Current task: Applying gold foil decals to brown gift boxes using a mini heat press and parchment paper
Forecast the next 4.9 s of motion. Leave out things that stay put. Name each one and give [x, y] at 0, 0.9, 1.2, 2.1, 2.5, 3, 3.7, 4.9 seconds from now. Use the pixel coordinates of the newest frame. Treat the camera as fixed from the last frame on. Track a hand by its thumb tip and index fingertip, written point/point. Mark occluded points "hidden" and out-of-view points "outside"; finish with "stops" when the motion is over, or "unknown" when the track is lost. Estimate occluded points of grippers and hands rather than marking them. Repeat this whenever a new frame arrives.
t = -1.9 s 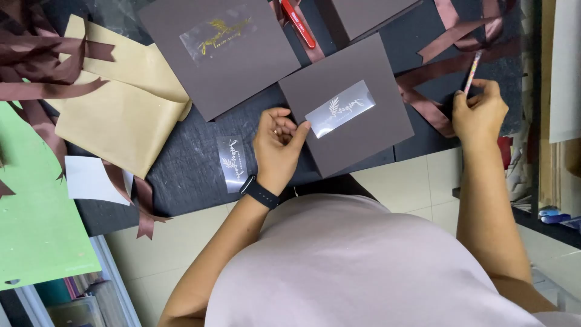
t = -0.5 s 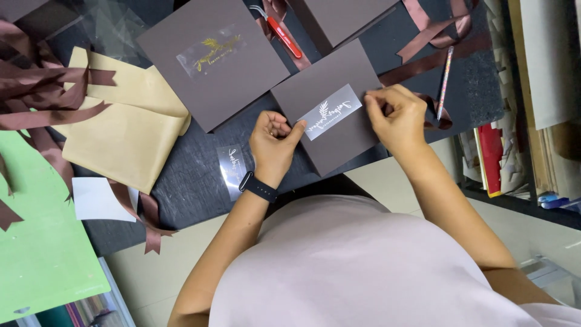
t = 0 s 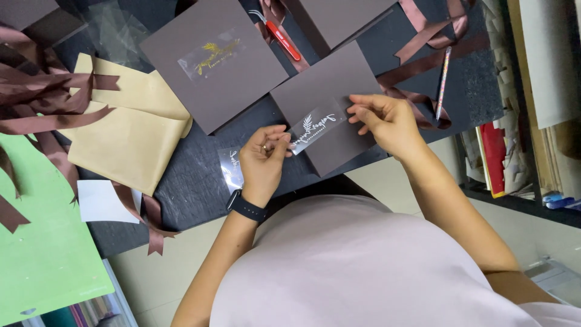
gold foil decal on clear film: [319, 125] [316, 138] [304, 141] [252, 126] [258, 122] [276, 135] [317, 137] [339, 103]
left hand: [288, 138]/[285, 128] [288, 143]/[286, 137] [274, 151]/[273, 145] [237, 150]/[231, 147] [247, 147]/[243, 143] [248, 141]/[230, 99] [292, 120]/[292, 114] [309, 114]/[310, 108]
right hand: [360, 111]/[351, 97] [348, 133]/[337, 117] [340, 136]/[329, 119] [255, 177]/[255, 178] [261, 157]/[264, 163] [294, 160]/[296, 166] [343, 151]/[344, 156] [365, 101]/[368, 104]

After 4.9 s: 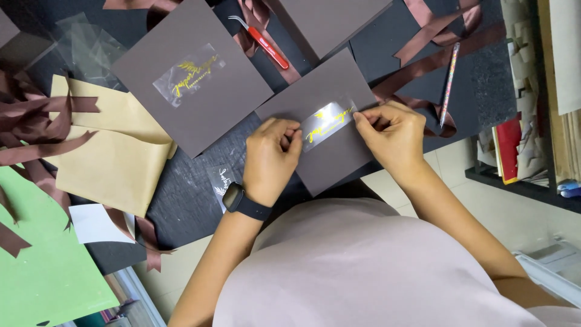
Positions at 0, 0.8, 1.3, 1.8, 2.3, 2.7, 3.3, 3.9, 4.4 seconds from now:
left hand: [297, 134]/[297, 128] [295, 131]/[296, 128] [304, 138]/[296, 129] [304, 138]/[297, 128] [304, 139]/[295, 127] [304, 137]/[296, 127] [304, 139]/[295, 127] [299, 137]/[294, 127] [318, 135]/[332, 124]

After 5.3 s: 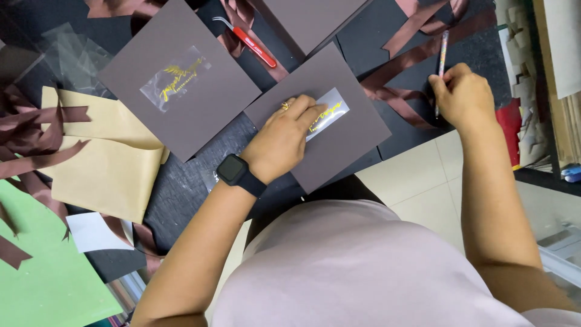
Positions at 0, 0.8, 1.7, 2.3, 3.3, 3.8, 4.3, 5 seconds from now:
patterned craft knife pen: [441, 73] [375, 160] [373, 160] [374, 158] [373, 158] [365, 160] [360, 162] [360, 162]
left hand: [299, 133]/[326, 109] [304, 129]/[324, 122] [324, 134]/[325, 121] [323, 133]/[325, 120] [330, 127]/[326, 118] stops
right hand: [434, 77]/[445, 83] [347, 138]/[349, 137] [345, 138]/[347, 139] [346, 136]/[348, 137] [346, 136]/[348, 138] [342, 141]/[341, 141] stops

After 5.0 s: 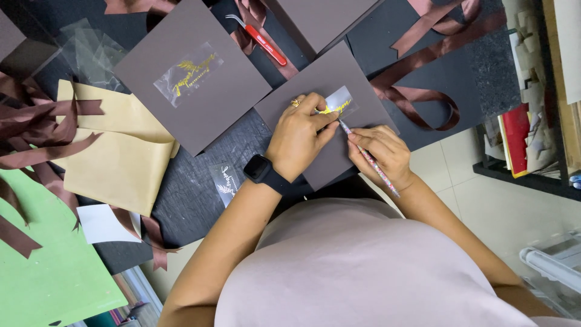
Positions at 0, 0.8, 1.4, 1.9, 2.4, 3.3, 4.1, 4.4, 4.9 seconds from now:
patterned craft knife pen: [369, 158] [370, 158] [390, 162] [373, 157] [361, 159] [355, 152] [218, 162] [237, 145] [223, 172]
tan parchment paper: [117, 147] [117, 147] [117, 147] [117, 147] [117, 147] [117, 147] [117, 147] [112, 141] outside
left hand: [336, 123]/[337, 116] [335, 124]/[334, 116] [333, 125]/[333, 121] [328, 128]/[329, 109] [313, 124]/[327, 111] [309, 127]/[326, 110] [301, 212]/[306, 196] [169, 164]/[142, 142] outside
right hand: [349, 140]/[348, 139] [348, 141]/[348, 139] [365, 142]/[365, 141] [354, 139]/[346, 132] [342, 146]/[341, 128] [334, 143]/[333, 117] [222, 161]/[243, 157] [251, 139]/[261, 143] [191, 168]/[200, 143]

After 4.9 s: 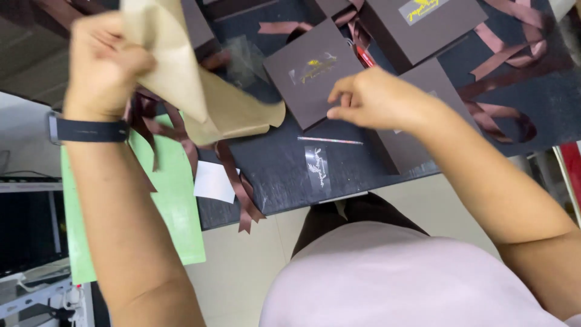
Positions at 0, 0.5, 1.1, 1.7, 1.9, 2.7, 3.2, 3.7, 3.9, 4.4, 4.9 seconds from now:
tan parchment paper: [192, 82] [219, 95] [362, 57] [351, 90] [348, 84] [340, 94] stops
white and teal mini heat press: hidden outside hidden hidden hidden outside [423, 113] [422, 117] [423, 122] [423, 117] [429, 109]
left hand: [150, 65]/[131, 60] outside [442, 114]/[445, 108] [409, 140]/[413, 131] [425, 135]/[414, 131] [426, 129]/[390, 114] [433, 143]/[383, 112] [431, 145]/[379, 114] stops
right hand: [331, 115]/[334, 104] [276, 42]/[275, 36] [472, 6]/[462, 15] [418, 70]/[417, 61] [423, 66]/[422, 59] outside [407, 118]/[413, 103] [410, 121]/[415, 105] [412, 129]/[415, 111] [409, 122]/[416, 105] [415, 113]/[423, 94]

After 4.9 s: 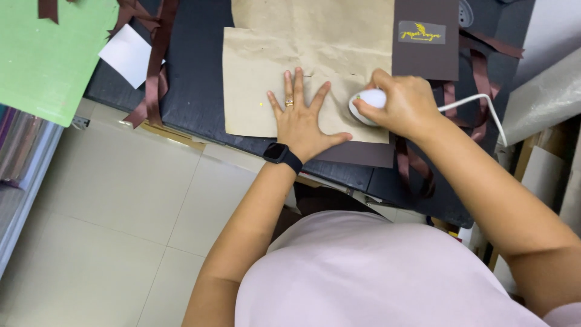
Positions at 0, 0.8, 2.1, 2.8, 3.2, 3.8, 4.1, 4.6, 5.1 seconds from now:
white and teal mini heat press: [370, 106] [380, 109] [367, 108] [351, 113] [360, 117] [359, 117] [368, 111] [369, 104] [366, 107]
right hand: [358, 103]/[375, 92] [371, 105]/[383, 93] [355, 110]/[369, 96] [339, 113]/[350, 101] [346, 117]/[361, 104] [345, 114]/[360, 103] [354, 105]/[372, 97] [355, 100]/[369, 90] [352, 105]/[365, 93]

